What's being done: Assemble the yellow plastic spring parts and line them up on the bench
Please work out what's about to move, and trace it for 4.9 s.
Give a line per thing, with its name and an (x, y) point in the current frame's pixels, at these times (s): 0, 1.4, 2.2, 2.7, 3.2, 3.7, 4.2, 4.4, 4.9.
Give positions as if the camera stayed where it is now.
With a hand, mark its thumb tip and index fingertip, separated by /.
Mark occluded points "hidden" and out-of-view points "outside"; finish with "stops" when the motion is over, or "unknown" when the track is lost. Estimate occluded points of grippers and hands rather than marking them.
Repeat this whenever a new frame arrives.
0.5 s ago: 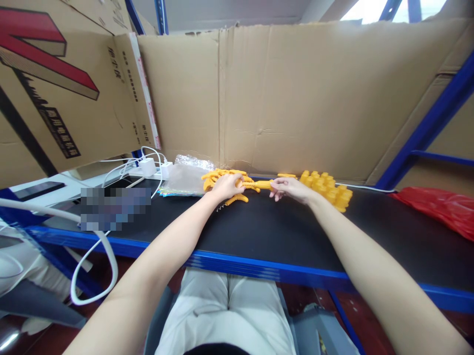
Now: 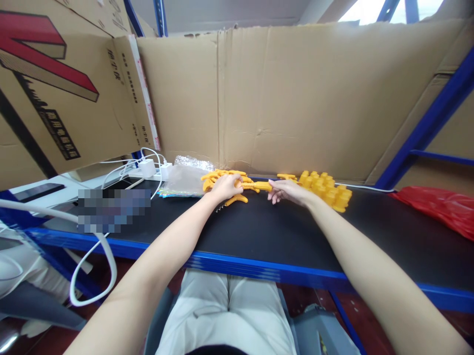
yellow T-handle corkscrew: (245, 184) (245, 185) (245, 184) (244, 177) (284, 167) (284, 179) stops
yellow plastic sleeve: (263, 186) (262, 186) (262, 186) (267, 178) (296, 174) (285, 186) stops
left hand: (241, 188)/(242, 182) (241, 188)/(241, 184) (242, 188)/(242, 183) (247, 185)/(245, 171) (245, 188)/(250, 176) (245, 189)/(250, 181) (245, 189)/(250, 182) stops
right hand: (267, 182)/(268, 191) (265, 190)/(265, 186) (266, 188)/(266, 186) (272, 179)/(274, 177) (292, 177)/(291, 169) (284, 187)/(281, 179) (285, 187)/(287, 184) (287, 186)/(289, 187) (287, 187)/(289, 184)

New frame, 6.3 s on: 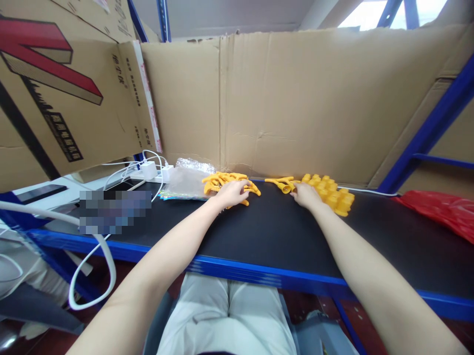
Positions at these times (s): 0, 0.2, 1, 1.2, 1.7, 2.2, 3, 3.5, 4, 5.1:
left hand: (247, 192)/(251, 187) (247, 192)/(251, 186) (247, 192)/(252, 187) (247, 192)/(252, 187) (247, 192)/(251, 189) (248, 193)/(251, 189) (248, 193)/(250, 191) (246, 193)/(250, 191) (241, 200)/(246, 200) (244, 201)/(246, 201)
right hand: (292, 192)/(291, 187) (291, 192)/(291, 187) (281, 191)/(280, 186) (282, 188)/(281, 184) (286, 190)/(287, 184) (291, 193)/(284, 182) (296, 192)/(288, 184) (310, 187)/(307, 181) unknown

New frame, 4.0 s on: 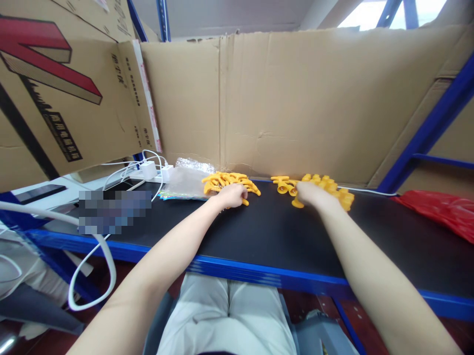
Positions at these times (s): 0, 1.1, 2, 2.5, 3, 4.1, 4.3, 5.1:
yellow T-handle corkscrew: (242, 200) (242, 198) (245, 200) (248, 199) (247, 200) (245, 187) stops
yellow plastic sleeve: hidden (271, 200) (271, 200) (271, 199) (271, 199) (272, 192) (275, 190) (271, 192)
left hand: (240, 200)/(246, 200) (244, 201)/(246, 201) (241, 202)/(250, 201) (245, 195)/(248, 198) (245, 200)/(250, 199) (246, 191)/(244, 187) stops

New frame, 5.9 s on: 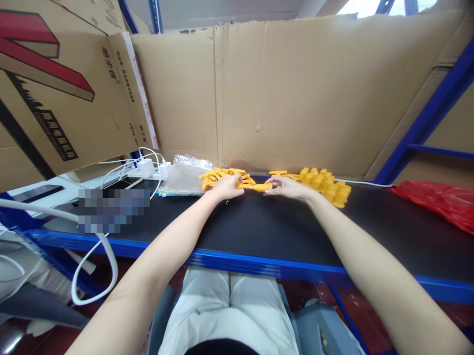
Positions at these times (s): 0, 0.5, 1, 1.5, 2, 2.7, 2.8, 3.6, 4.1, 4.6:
yellow T-handle corkscrew: (244, 185) (243, 182) (243, 182) (242, 182) (242, 183) (243, 183) (243, 183) (243, 183) (243, 173) (269, 164)
yellow plastic sleeve: (263, 187) (262, 183) (260, 184) (260, 183) (261, 184) (260, 184) (260, 184) (259, 185) (266, 174) (286, 171)
left hand: (243, 190)/(242, 183) (241, 187)/(241, 180) (238, 187)/(240, 179) (239, 186)/(240, 179) (239, 186)/(240, 179) (244, 188)/(240, 180) (244, 188)/(239, 180) (242, 189)/(239, 180) (244, 183)/(242, 170) (240, 183)/(242, 174)
right hand: (265, 192)/(264, 186) (266, 187)/(265, 183) (264, 189)/(262, 186) (264, 189)/(264, 184) (264, 188)/(263, 185) (262, 188)/(262, 187) (262, 188)/(262, 187) (262, 190)/(261, 186) (268, 180)/(270, 172) (281, 173)/(288, 170)

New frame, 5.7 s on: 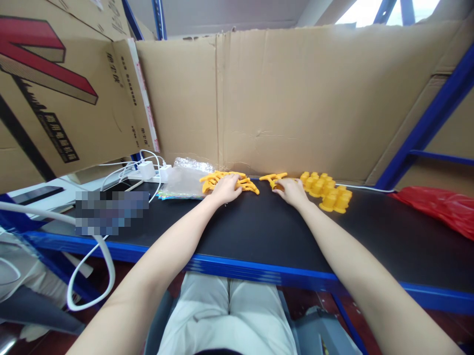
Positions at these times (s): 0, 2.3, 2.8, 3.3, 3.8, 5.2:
yellow plastic sleeve: hidden (301, 200) (280, 193) (274, 193) (275, 190) (262, 187)
right hand: (275, 189)/(274, 184) (300, 202)/(302, 198) (276, 200)/(281, 195) (278, 199)/(275, 194) (278, 196)/(275, 192) (268, 190)/(267, 187)

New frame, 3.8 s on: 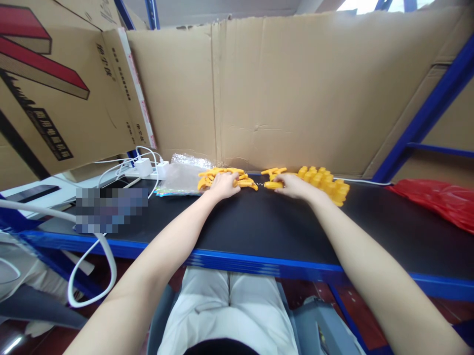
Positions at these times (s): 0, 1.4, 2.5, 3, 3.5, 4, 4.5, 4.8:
yellow plastic sleeve: (273, 185) (261, 183) stops
right hand: (276, 191)/(273, 187) (267, 185)/(265, 182) (262, 191)/(265, 180) (265, 172)/(267, 191) (267, 173)/(267, 188) (265, 187)/(264, 178) (265, 177)/(268, 189) (266, 171)/(271, 190)

